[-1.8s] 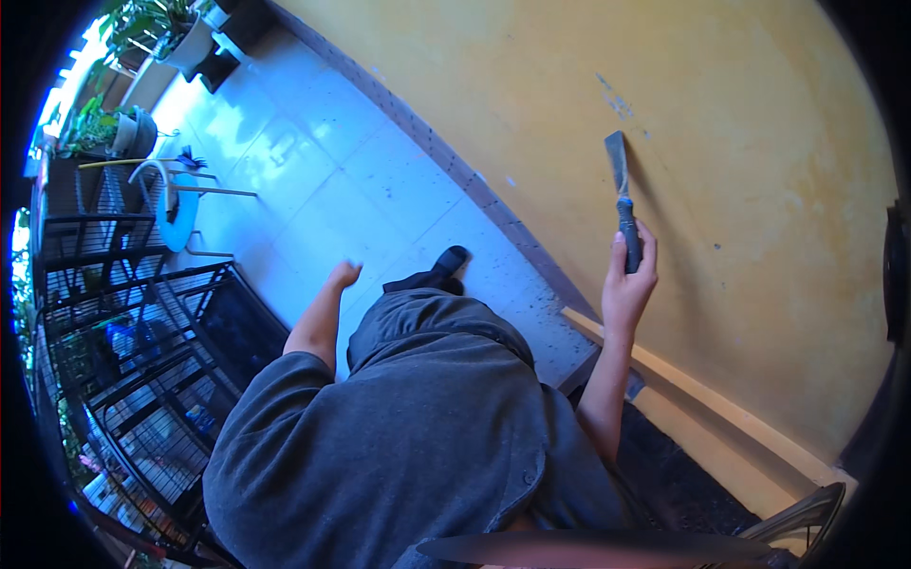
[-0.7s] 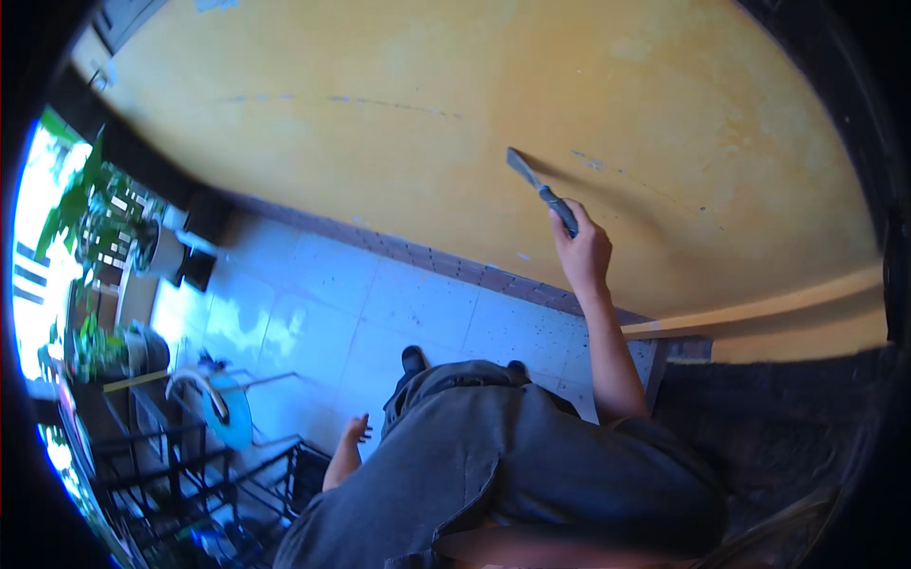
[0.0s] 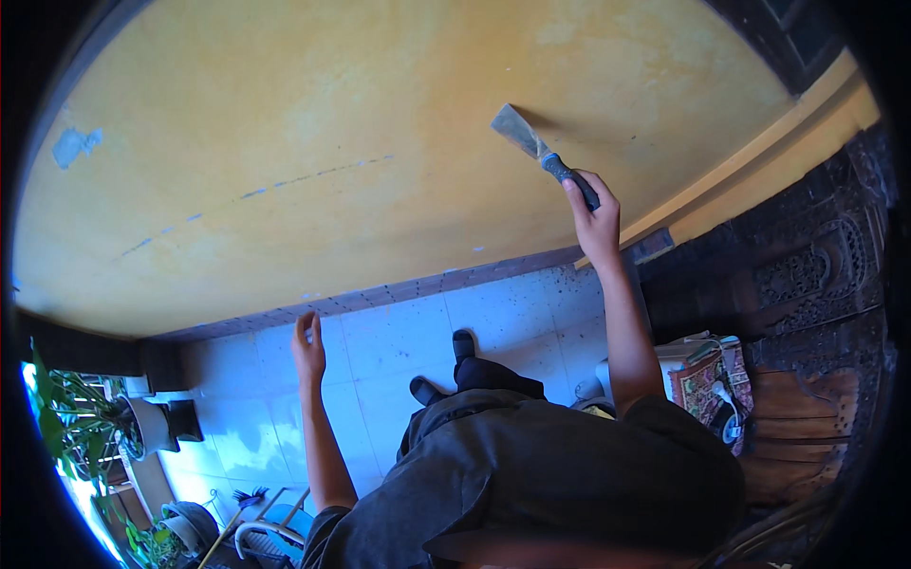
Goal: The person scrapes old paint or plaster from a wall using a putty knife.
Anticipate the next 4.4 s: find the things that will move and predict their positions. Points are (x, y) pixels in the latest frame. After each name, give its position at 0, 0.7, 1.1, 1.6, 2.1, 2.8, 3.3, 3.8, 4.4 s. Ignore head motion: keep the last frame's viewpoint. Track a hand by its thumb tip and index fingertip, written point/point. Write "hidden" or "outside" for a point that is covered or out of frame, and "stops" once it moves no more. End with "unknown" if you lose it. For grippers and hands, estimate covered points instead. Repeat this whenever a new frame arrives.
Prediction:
putty knife with blue and grey handle: (545, 155) (530, 137) (562, 132) (638, 73) (626, 92) (526, 146) (503, 187) (410, 184) (424, 176)
left hand: (316, 319)/(313, 313) (321, 150)/(293, 127) (326, 158)/(290, 132) (328, 163)/(287, 135) (332, 156)/(295, 130) (331, 166)/(297, 136) (387, 323)/(364, 314) (375, 349)/(361, 345) (317, 360)/(308, 353)
right hand: (565, 183)/(568, 178) (555, 163)/(563, 156) (588, 154)/(596, 152) (669, 98)/(682, 92) (645, 121)/(663, 114) (532, 165)/(540, 165) (519, 203)/(523, 205) (431, 201)/(435, 195) (432, 191)/(443, 183)

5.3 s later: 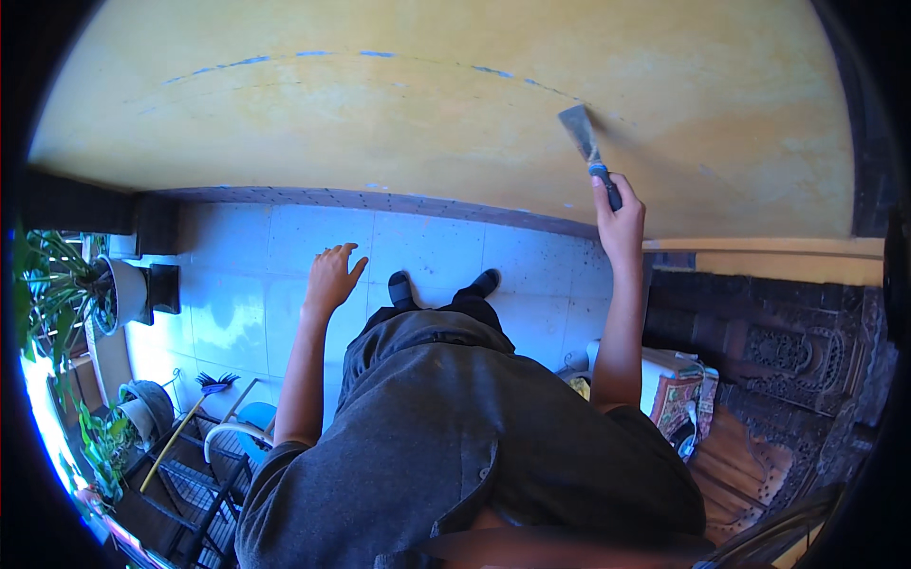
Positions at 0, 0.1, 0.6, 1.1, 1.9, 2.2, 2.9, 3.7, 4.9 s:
putty knife with blue and grey handle: (594, 159) (567, 148) (528, 113) (516, 102) outside outside (546, 140) (529, 238) outside
left hand: (363, 260)/(353, 248) (357, 260)/(346, 248) (332, 276)/(316, 268) (348, 254)/(330, 245) (353, 248)/(337, 238) (335, 260)/(324, 251) unknown
right hand: (595, 178)/(602, 182) (575, 166)/(583, 169) (536, 129)/(550, 137) (521, 117)/(537, 123) outside outside (546, 164)/(543, 189) (536, 249)/(528, 265) (475, 45)/outside

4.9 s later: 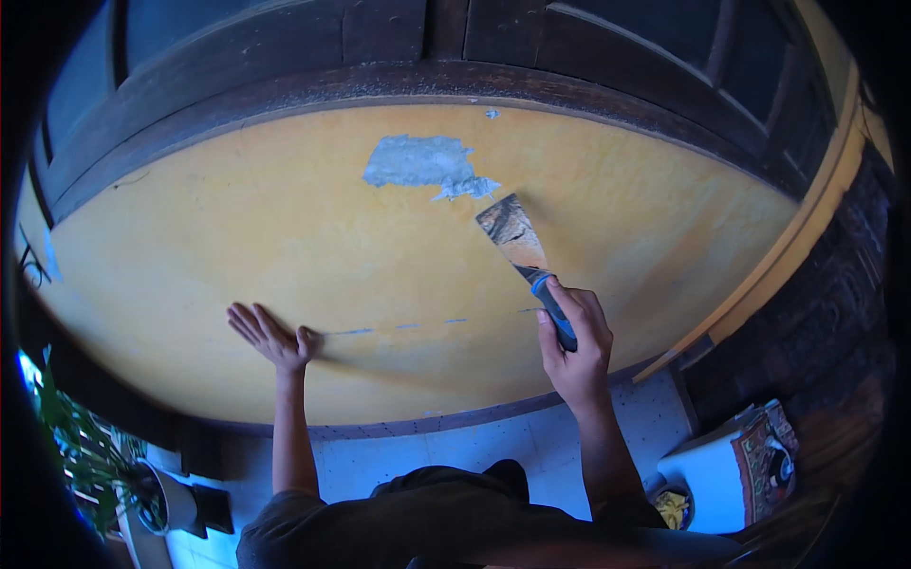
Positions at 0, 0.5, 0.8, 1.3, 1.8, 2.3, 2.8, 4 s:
putty knife with blue and grey handle: (532, 270) (516, 271) (511, 271) (497, 265) (500, 252) (505, 268) stops
right hand: (542, 310)/(553, 275) (522, 310)/(530, 276) (514, 308)/(525, 275) (500, 301)/(514, 268) (499, 291)/(518, 256) (503, 304)/(518, 273) (506, 302)/(524, 270) (498, 303)/(516, 271)

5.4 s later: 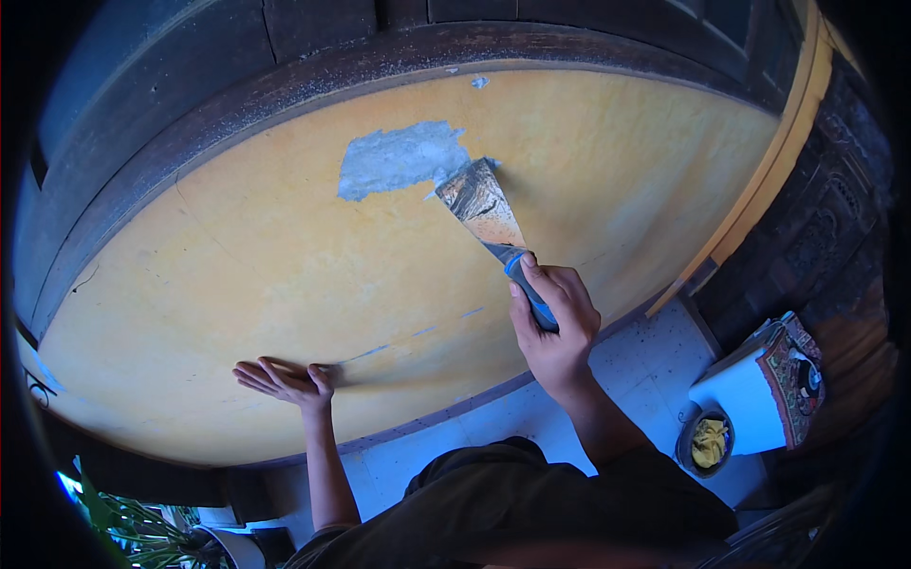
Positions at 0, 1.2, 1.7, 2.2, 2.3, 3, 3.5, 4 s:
putty knife with blue and grey handle: (505, 249) (455, 231) (452, 221) (444, 222) (441, 221) (453, 237) (445, 236) (441, 232)
right hand: (516, 286)/(524, 251) (489, 263)/(475, 235) (500, 254)/(474, 224) (490, 253)/(467, 224) (489, 253)/(466, 223) (495, 271)/(476, 237) (489, 270)/(469, 236) (485, 264)/(465, 234)

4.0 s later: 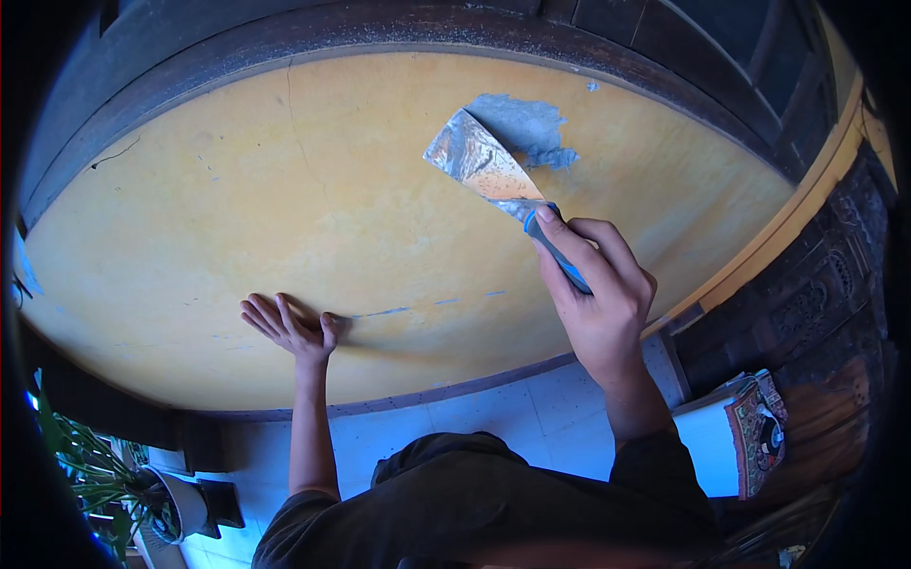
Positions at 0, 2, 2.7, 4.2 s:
right hand: (544, 243)/(544, 209) (542, 240)/(541, 202) (549, 250)/(544, 214) (538, 235)/(562, 196)

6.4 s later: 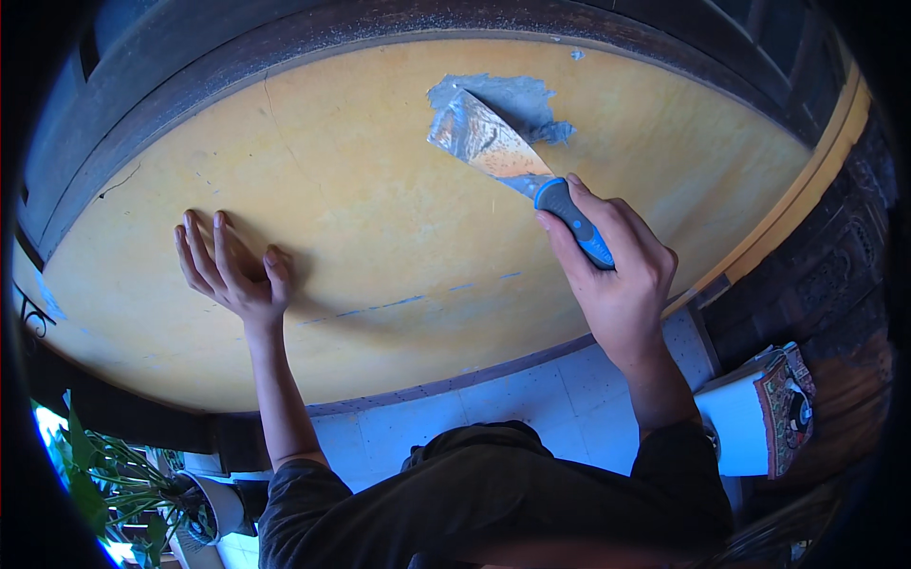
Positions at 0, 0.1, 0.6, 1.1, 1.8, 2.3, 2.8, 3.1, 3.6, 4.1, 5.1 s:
putty knife with blue and grey handle: (527, 181) (523, 174) (523, 180) (519, 180) (514, 179) (511, 181) (503, 170) (500, 174) (501, 173) (508, 175) (502, 170)

